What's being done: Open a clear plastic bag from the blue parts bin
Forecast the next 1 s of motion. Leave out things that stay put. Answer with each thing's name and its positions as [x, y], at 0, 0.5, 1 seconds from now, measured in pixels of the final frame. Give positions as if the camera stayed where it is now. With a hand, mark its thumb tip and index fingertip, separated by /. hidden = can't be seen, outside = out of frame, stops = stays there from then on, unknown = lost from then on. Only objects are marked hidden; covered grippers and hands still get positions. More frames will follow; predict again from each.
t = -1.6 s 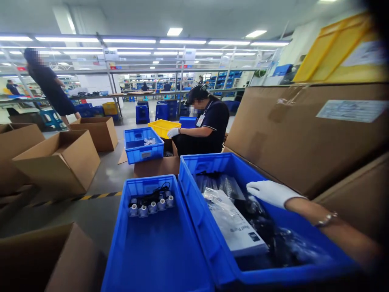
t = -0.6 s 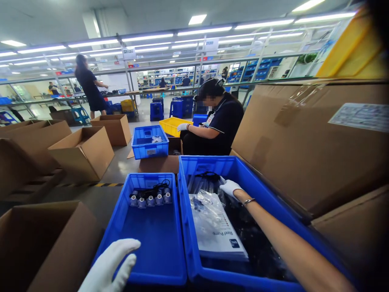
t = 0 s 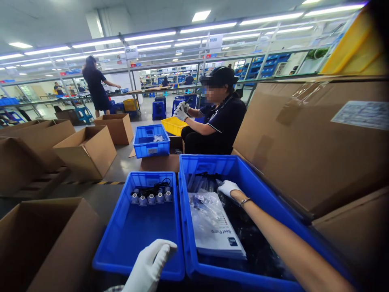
black part with cable in clear wrapping: [226, 195] [227, 176] [193, 208]
left hand: [168, 244]/[176, 250] [159, 237]/[169, 243] [197, 201]/[192, 188]
right hand: [218, 188]/[221, 189] [231, 168]/[229, 168] [194, 195]/[191, 194]

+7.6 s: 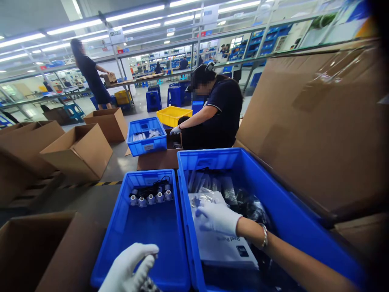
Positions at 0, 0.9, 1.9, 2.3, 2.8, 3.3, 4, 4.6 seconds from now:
clear plastic bag: [205, 203] [205, 212] [200, 209] [202, 209] [194, 203] [196, 207] [200, 211] [201, 210]
left hand: [157, 260]/[163, 253] [196, 206]/[197, 207] [185, 208]/[187, 212] [192, 212]/[191, 215] [176, 202]/[168, 191] [174, 202]/[176, 205] [194, 225]/[191, 219] [196, 223]/[193, 218]
right hand: [201, 226]/[197, 215] [199, 198]/[205, 202] [206, 191]/[216, 202] [202, 194]/[206, 200] [205, 219]/[206, 209] [205, 191]/[211, 199] [200, 198]/[200, 201] [202, 202]/[205, 207]

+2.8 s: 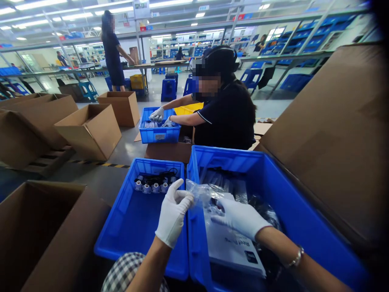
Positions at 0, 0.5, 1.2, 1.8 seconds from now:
clear plastic bag: [208, 199] [212, 203] [219, 209] [221, 208]
left hand: [194, 194]/[183, 181] [192, 194]/[192, 197] [216, 223]/[211, 215] [215, 219]/[211, 214]
right hand: [214, 216]/[215, 207] [223, 189]/[226, 198] [220, 195]/[216, 198] [225, 200]/[223, 205]

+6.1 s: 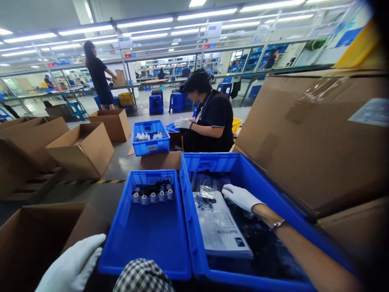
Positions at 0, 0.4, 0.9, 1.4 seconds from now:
left hand: [107, 250]/[111, 234] [168, 231]/[174, 222] [241, 242]/[242, 240] [234, 239]/[243, 234]
right hand: [223, 191]/[222, 191] [207, 198]/[203, 194] [229, 203]/[237, 215] [231, 198]/[230, 206]

